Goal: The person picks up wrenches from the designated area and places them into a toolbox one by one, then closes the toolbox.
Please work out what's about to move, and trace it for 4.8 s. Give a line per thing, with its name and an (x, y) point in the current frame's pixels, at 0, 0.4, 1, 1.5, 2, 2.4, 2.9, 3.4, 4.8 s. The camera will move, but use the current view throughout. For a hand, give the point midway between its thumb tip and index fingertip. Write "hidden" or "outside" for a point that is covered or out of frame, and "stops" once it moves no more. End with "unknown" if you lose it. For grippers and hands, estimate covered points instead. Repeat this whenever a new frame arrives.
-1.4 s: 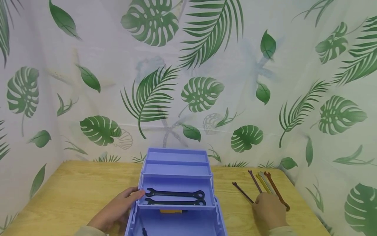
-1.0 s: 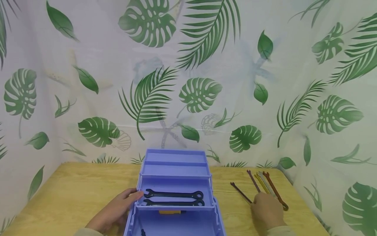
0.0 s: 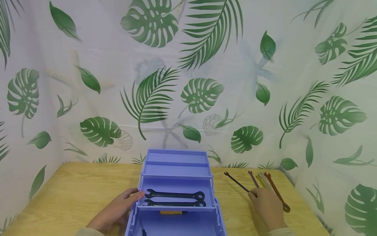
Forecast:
small purple wrench: (240, 185) (236, 181) (232, 174) (228, 173) (226, 173) (223, 174) (219, 176) (216, 178) (209, 188)
right hand: (249, 189) (245, 185) (243, 179) (240, 177) (237, 177) (236, 177) (234, 178) (231, 179) (225, 185)

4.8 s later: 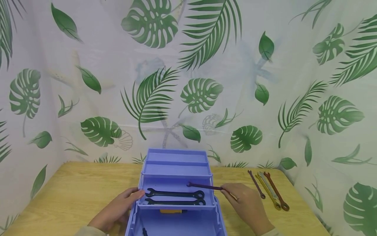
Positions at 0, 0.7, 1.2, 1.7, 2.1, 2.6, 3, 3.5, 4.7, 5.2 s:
small purple wrench: (209, 187) (206, 188) (203, 189) (196, 189) (188, 188) (180, 187) (176, 188) stops
right hand: (224, 184) (223, 184) (220, 185) (214, 184) (206, 183) (198, 182) (194, 185) (194, 184) (227, 179) (228, 181)

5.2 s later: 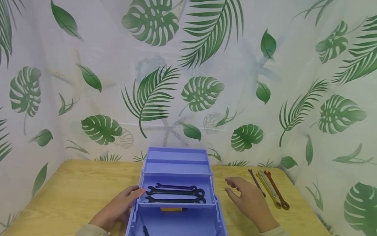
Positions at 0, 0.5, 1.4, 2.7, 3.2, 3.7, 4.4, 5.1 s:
shiny pink-purple wrench: (257, 182) (257, 182) (257, 182) (257, 182) (255, 185) (253, 186) (250, 187) (249, 188)
right hand: (228, 180) (229, 180) (229, 181) (263, 189) (264, 190) unknown

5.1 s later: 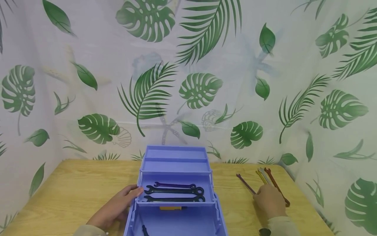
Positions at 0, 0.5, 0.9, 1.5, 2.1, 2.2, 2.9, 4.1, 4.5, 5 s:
shiny pink-purple wrench: (249, 186) (248, 186) (250, 185) (241, 171) (234, 165) (232, 164) (224, 168) (215, 170) (209, 174) (205, 178)
right hand: (256, 192) (256, 191) (257, 191) (250, 177) (244, 169) (243, 169) (236, 172) (229, 173) (225, 175) (222, 177)

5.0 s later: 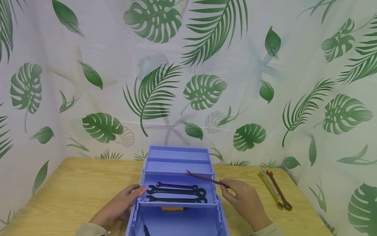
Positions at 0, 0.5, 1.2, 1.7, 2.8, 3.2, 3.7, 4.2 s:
shiny pink-purple wrench: (207, 179) (201, 187) (186, 193) (181, 194) stops
right hand: (224, 179) (219, 183) (208, 186) (202, 188) (231, 180) (232, 181) (231, 182) (229, 184)

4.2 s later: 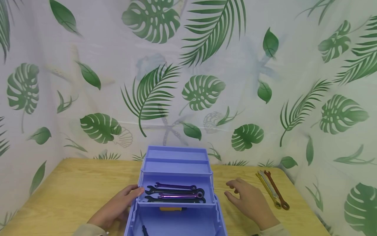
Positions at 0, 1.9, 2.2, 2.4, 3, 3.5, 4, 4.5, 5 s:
gold wrench: (268, 190) (268, 190) (268, 191) (259, 192) (263, 190) (261, 190) (260, 190) (259, 189) (257, 181)
right hand: (228, 184) (273, 194) (272, 197) (268, 199) (265, 192) (265, 194) (265, 194) (265, 193) (262, 185)

